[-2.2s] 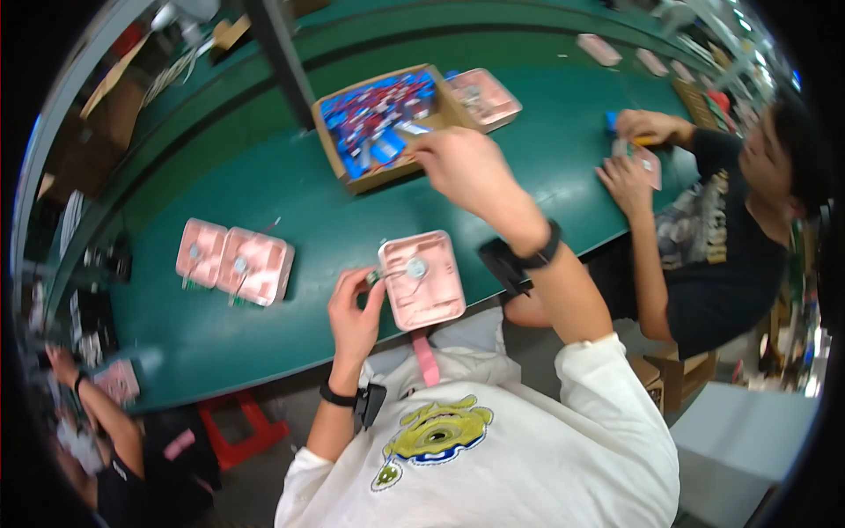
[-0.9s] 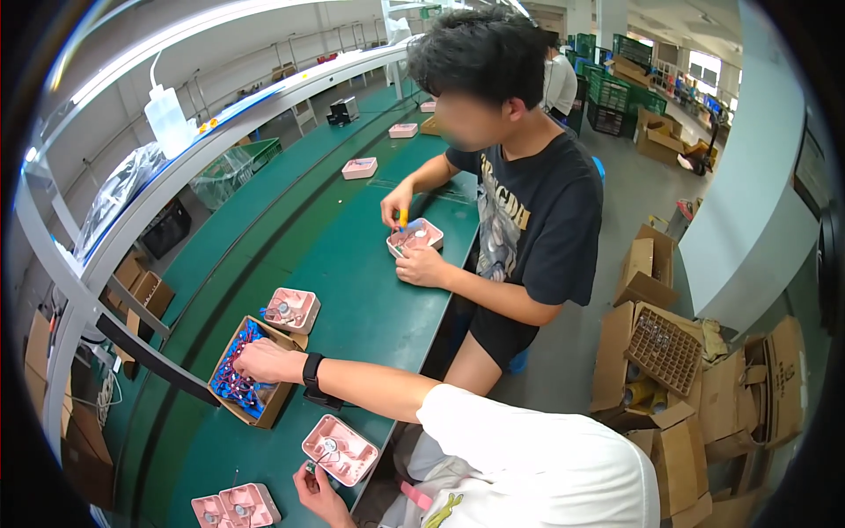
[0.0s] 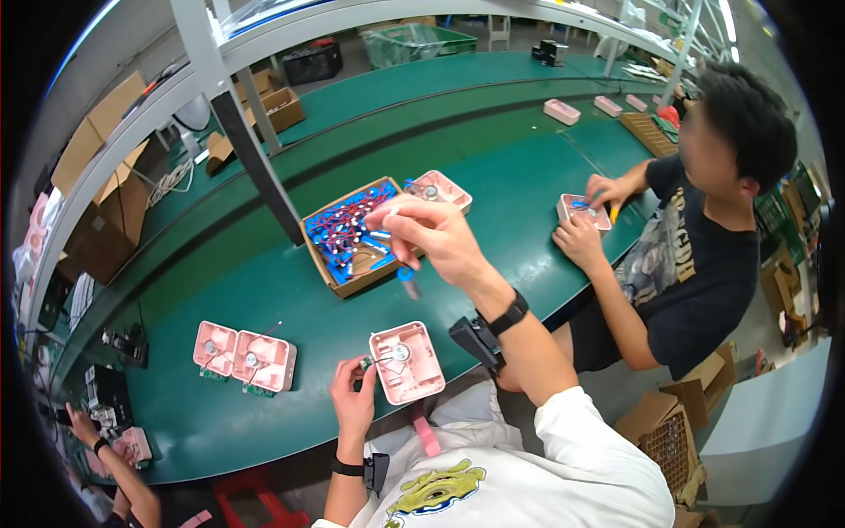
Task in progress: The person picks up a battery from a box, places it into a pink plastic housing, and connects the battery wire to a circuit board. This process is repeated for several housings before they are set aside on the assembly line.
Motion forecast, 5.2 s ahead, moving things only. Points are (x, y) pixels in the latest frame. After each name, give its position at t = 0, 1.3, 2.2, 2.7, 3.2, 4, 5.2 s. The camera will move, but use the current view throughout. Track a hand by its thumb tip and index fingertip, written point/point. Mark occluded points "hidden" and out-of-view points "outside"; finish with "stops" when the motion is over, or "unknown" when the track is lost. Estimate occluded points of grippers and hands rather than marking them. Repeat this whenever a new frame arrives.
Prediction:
pink plastic housing with speaker: (407, 362) (407, 362) (407, 362) (407, 362) (403, 353) (502, 260) (497, 254)
pink plastic housing with speaker: (264, 360) (264, 360) (264, 360) (264, 360) (264, 360) (268, 357) (365, 362)
blue battery with wires: (408, 281) hidden hidden hidden (388, 331) (491, 239) (486, 235)
small green circuit board: (364, 366) (368, 358) (370, 362) (369, 362) (398, 377) hidden (507, 271)
small green circuit board: (259, 391) (259, 391) (259, 391) (259, 391) (259, 391) (255, 386) (334, 374)
left hand: (371, 369)/(365, 358) (376, 362)/(371, 353) (375, 364)/(371, 352) (374, 363)/(369, 352) (389, 370)/(386, 367) (291, 379)/(283, 371) (326, 398)/(325, 388)
right hand: (388, 220)/(368, 214) (386, 350)/(390, 346) (388, 360)/(388, 359) (387, 361)/(385, 352) (406, 398)/(403, 334) (498, 279)/(508, 228) (387, 350)/(383, 345)

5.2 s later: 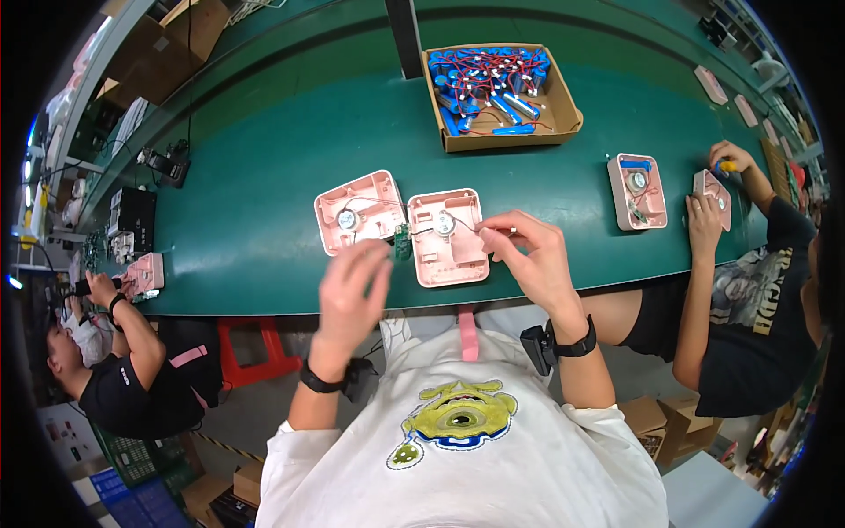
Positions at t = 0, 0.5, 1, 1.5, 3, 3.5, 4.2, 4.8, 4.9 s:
pink plastic housing with speaker: (359, 213) (348, 200) (339, 199) stops
small green circuit board: (401, 243) (401, 243) (401, 243) (436, 250) (448, 258) (448, 259) (444, 253) stops
small green circuit board: hidden (365, 241) (345, 238) stops
left hand: (388, 265)/(393, 253) (360, 234)/(359, 230) (397, 253)/(396, 237) (434, 242)/(433, 227) (447, 265)/(447, 249) (447, 265)/(446, 249) (445, 260)/(444, 246) stops
right hand: (486, 235)/(482, 227) (474, 242)/(469, 234) (510, 220)/(497, 211) (498, 240)/(490, 234) (465, 254)/(470, 257) (466, 253)/(469, 255) (482, 227)/(483, 223) (544, 125)/(546, 121) (541, 121)/(541, 116)

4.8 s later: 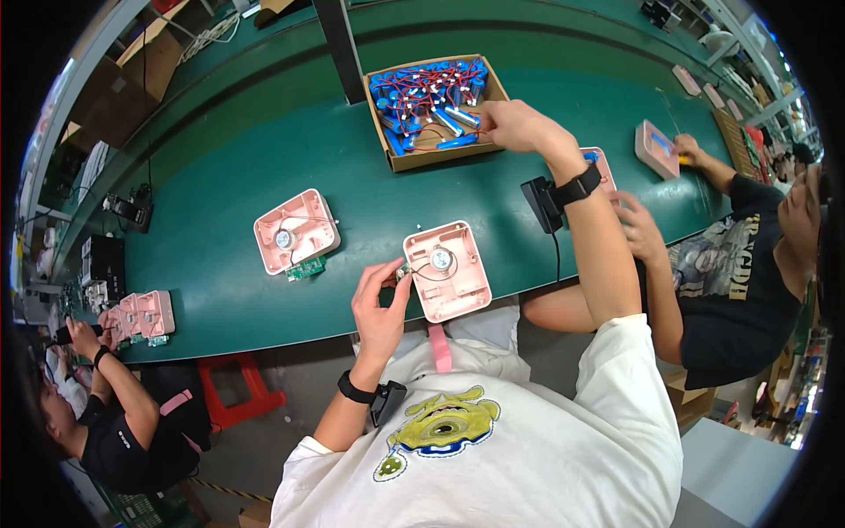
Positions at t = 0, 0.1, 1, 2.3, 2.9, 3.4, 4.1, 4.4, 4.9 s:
blue battery with wires: (457, 143) (457, 143) (454, 138) (429, 238) stops
right hand: (486, 132)/(488, 129) (483, 130)/(483, 124) (478, 114)/(464, 107) (431, 207)/(430, 199) (434, 222)/(433, 216) (427, 272)/(430, 267) stops

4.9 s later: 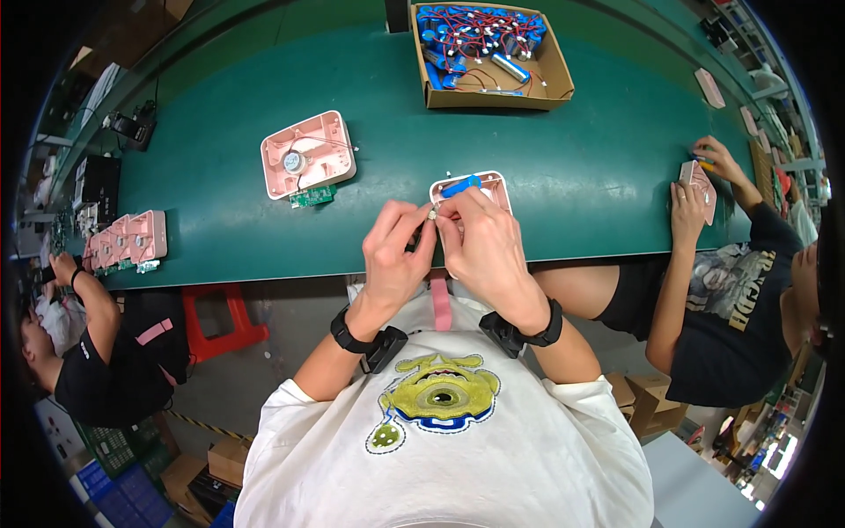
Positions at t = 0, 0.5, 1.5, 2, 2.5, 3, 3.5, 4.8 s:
pink plastic housing with speaker: (471, 223) (466, 220) (616, 157) (708, 196) stops
pink plastic housing with speaker: (308, 154) (308, 154) (309, 154) (408, 188) (478, 239) stops
blue battery with wires: (461, 186) (463, 184) (623, 128) (650, 119) (650, 119) (650, 119) hidden hidden
small green circuit board: (430, 216) (462, 243) (616, 169) (635, 157) (635, 157) hidden hidden hidden
small green circuit board: (313, 195) (313, 195) (306, 199) (358, 219) (392, 211) (394, 207) (401, 210) (395, 217)
left hand: (430, 223)/(429, 206) (441, 224)/(436, 216) (271, 176)/(263, 170) (352, 171)/(351, 156) (392, 177)/(395, 165) (401, 217)/(398, 199) (407, 218)/(405, 201) (404, 224)/(401, 206)
right hand: (445, 225)/(450, 213) (447, 263)/(491, 190) (606, 170)/(641, 140) (515, 203)/(496, 174) (460, 221)/(449, 208) (476, 191)/(466, 184) (436, 218)/(439, 216) (518, 124)/(512, 107)

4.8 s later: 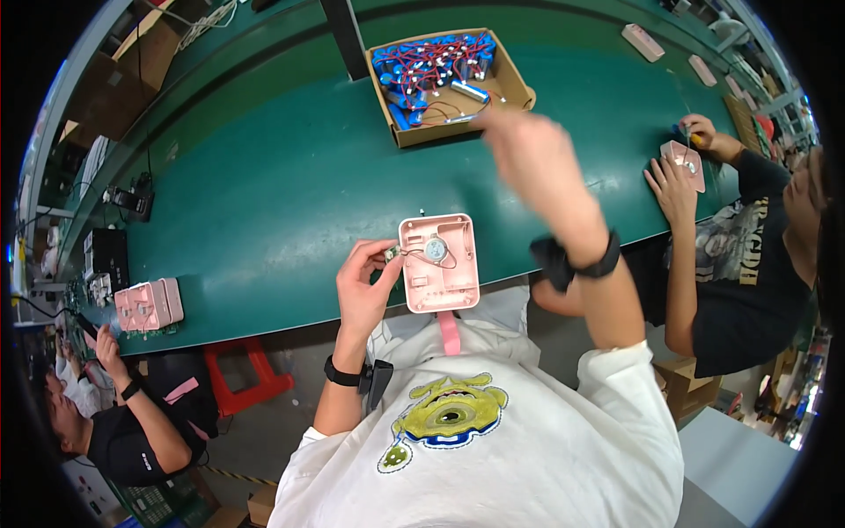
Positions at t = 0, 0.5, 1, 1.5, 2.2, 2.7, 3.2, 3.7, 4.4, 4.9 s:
pink plastic housing with speaker: (438, 263) (438, 263) (438, 263) (438, 263) (438, 263) (438, 263) (438, 263) (438, 263) (438, 263) (455, 270)
blue battery with wires: (461, 120) (461, 120) (499, 94) (455, 213) (455, 224) hidden hidden hidden hidden (448, 223)
small green circuit board: (392, 253) (394, 252) (394, 251) (410, 251) (411, 250) (417, 248) (420, 251) (420, 251) (425, 256) (414, 248)
left hand: (401, 259)/(396, 243) (401, 260)/(399, 244) (403, 258)/(399, 243) (416, 257)/(413, 241) (417, 256)/(414, 240) (422, 253)/(418, 240) stops
right hand: (489, 146)/(481, 131) (504, 94)/(504, 92) (509, 53)/(496, 36) (447, 168)/(430, 154) (439, 193)/(428, 181) (437, 247)/(428, 239) (445, 249)/(433, 237) (443, 252)/(429, 233) (443, 246)/(436, 223) (454, 313)/(472, 235)

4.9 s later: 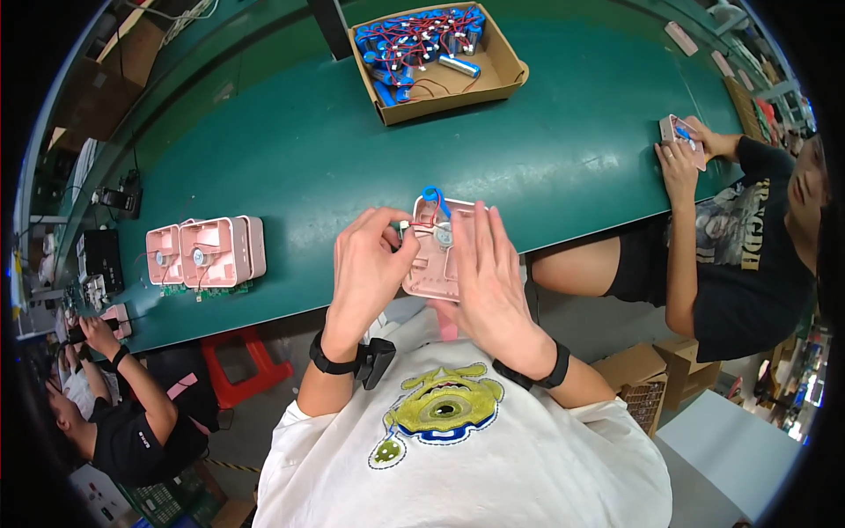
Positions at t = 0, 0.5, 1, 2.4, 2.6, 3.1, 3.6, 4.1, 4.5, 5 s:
pink plastic housing with speaker: (442, 249) (445, 210) (578, 146) (607, 108) stops
blue battery with wires: (436, 201) (417, 194) (561, 127) (590, 84) (590, 84) (590, 84) (590, 84) (590, 84) (590, 84) hidden
pink plastic housing with speaker: (209, 252) (209, 252) (209, 252) (342, 185) (355, 174) (474, 188) (472, 201) (464, 202) (478, 213) (480, 211)
stack of pink plastic housings: (165, 255) (165, 255) (165, 255) (270, 150) (275, 145) stops
small green circuit board: (401, 228) (453, 243) hidden (612, 124) (612, 124) (612, 124) hidden hidden hidden hidden
small green circuit board: hidden hidden (231, 282) (339, 228) (345, 219) (438, 219) (417, 207) (420, 193) (437, 198) (433, 200)
left hand: (412, 233)/(407, 219) (436, 264)/(443, 241) (144, 246)/(129, 245) (267, 145)/(261, 136) (265, 144)/(255, 139) (434, 233)/(410, 198) (445, 210)/(426, 175) (439, 199)/(433, 175) (447, 210)/(440, 182) (445, 207)/(437, 188)
right hand: (446, 294)/(462, 213) (452, 263)/(480, 187) (574, 168)/(608, 123) (377, 235)/(376, 148) (383, 221)/(401, 131) (477, 242)/(531, 175) (502, 218)/(500, 184) (492, 161)/(485, 166) (499, 176)/(491, 175) (485, 187)/(477, 189)

